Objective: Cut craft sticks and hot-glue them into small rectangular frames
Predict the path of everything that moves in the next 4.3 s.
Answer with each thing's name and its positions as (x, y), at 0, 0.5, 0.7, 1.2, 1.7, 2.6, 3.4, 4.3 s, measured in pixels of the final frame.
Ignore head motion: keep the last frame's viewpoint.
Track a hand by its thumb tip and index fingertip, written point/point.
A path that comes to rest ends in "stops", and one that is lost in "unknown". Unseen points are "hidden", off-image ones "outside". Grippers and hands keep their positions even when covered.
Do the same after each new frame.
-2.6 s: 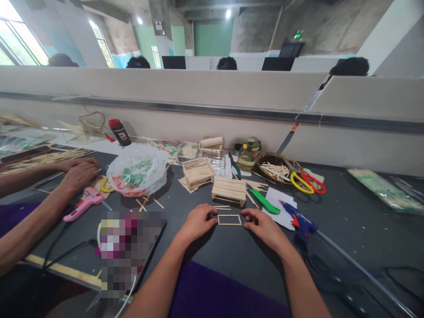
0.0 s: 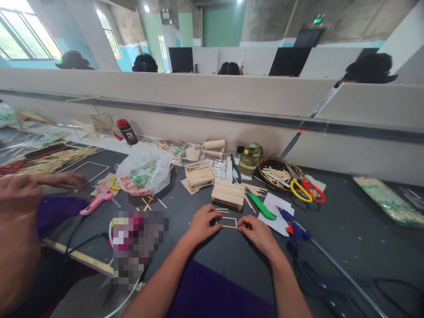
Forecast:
left hand: (222, 227)/(223, 219) (219, 227)/(219, 214) (217, 228)/(219, 215) (219, 228)/(216, 216) (212, 215)/(212, 213) (220, 222)/(221, 221) (220, 222)/(221, 222) (217, 217)/(221, 216)
right hand: (242, 228)/(238, 228) (242, 229)/(237, 218) (242, 230)/(236, 218) (228, 220)/(224, 219) (226, 218)/(225, 221) stops

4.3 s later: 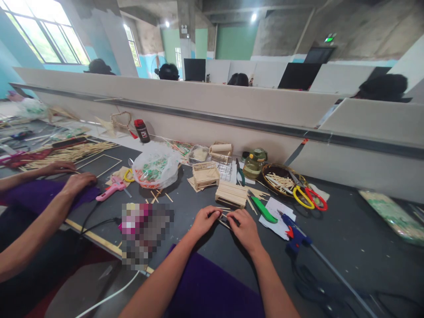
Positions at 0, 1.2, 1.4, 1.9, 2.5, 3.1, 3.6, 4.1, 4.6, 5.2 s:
small rectangular craft stick frame: (227, 222) (229, 227) (229, 227) (230, 227) (230, 227) (229, 227) (229, 226) (232, 233) (231, 236) (232, 237)
left hand: (220, 213)/(223, 213) (222, 230)/(223, 218) (221, 230)/(224, 219) (221, 229)/(224, 220) (220, 229)/(224, 220) (220, 227)/(223, 219) (216, 220)/(222, 219) (219, 226)/(224, 226) (217, 225)/(221, 223) (216, 237)/(223, 236)
right hand: (229, 217)/(227, 219) (243, 237)/(241, 227) (243, 237)/(240, 226) (245, 235)/(243, 236) (245, 235)/(242, 231) (242, 236)/(239, 226) (242, 236)/(239, 227) (244, 243)/(242, 233) (239, 247)/(236, 234) (239, 249)/(235, 235)

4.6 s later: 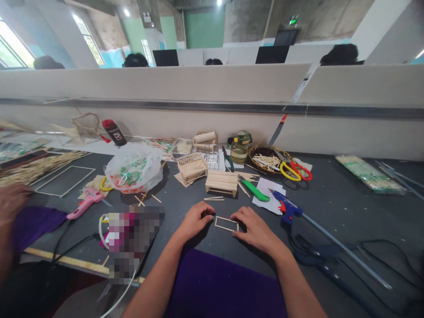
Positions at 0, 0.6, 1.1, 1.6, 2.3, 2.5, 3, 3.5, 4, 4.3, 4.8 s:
small rectangular craft stick frame: (227, 224) (228, 226) (228, 226) (226, 227) (224, 226) (226, 227) (227, 228) (227, 228) (214, 219) (211, 222) (209, 224)
left hand: (211, 217)/(215, 214) (211, 229)/(218, 227) (211, 230)/(219, 228) (211, 228)/(218, 229) (211, 228)/(218, 229) (210, 226)/(216, 228) (218, 228)/(222, 220) (219, 228)/(222, 222) (203, 214)/(206, 218) (202, 212)/(205, 218) (191, 207)/(195, 211)
right hand: (236, 234)/(232, 221) (236, 236)/(231, 222) (235, 236)/(231, 222) (234, 233)/(231, 222) (227, 230)/(226, 232) (239, 216)/(237, 219) (241, 227)/(238, 225) (241, 229)/(238, 226) (244, 212)/(243, 217) (229, 222)/(228, 221) (215, 228)/(216, 231)

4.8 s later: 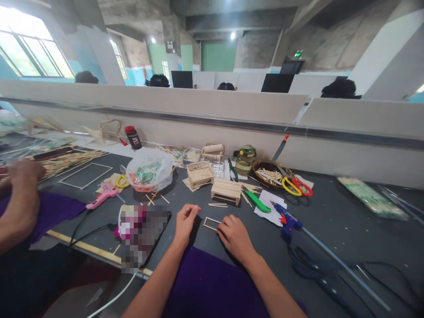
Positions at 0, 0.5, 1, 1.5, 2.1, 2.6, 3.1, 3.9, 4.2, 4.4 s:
small rectangular craft stick frame: (213, 225) (223, 219) (231, 201) stops
left hand: (199, 207)/(201, 212) (217, 208)/(221, 209) (224, 192)/(225, 195) (220, 192)/(223, 191) (225, 195)/(225, 193) (223, 194)/(223, 194) (230, 202)/(227, 193) stops
right hand: (219, 230)/(219, 233) (229, 218)/(229, 222) (247, 200)/(242, 203) (240, 195)/(238, 200) (243, 196)/(240, 200) (242, 197)/(238, 203) (241, 198)/(238, 200) stops

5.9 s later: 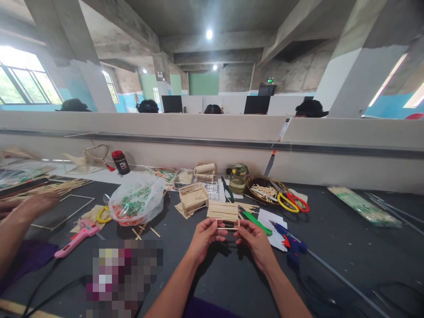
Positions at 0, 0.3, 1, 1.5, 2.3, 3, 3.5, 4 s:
left hand: (218, 222)/(222, 222) (219, 225)/(224, 223) (220, 225)/(220, 212) (222, 225)/(221, 215) (223, 225)/(220, 219) stops

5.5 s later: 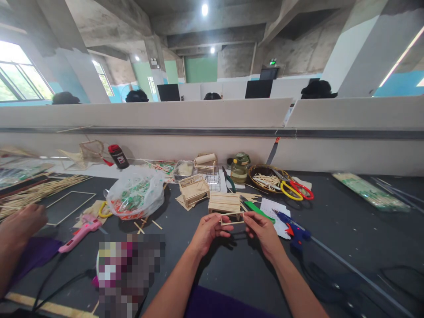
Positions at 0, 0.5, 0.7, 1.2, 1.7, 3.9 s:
left hand: (222, 215)/(227, 220) (225, 220)/(230, 219) (232, 231)/(236, 226) (228, 219)/(235, 223) (230, 221)/(232, 218) (225, 218)/(229, 221)
right hand: (244, 217)/(242, 216) (245, 217)/(242, 215) (245, 217)/(242, 214) (262, 212)/(259, 211) (292, 228)/(302, 244) unknown

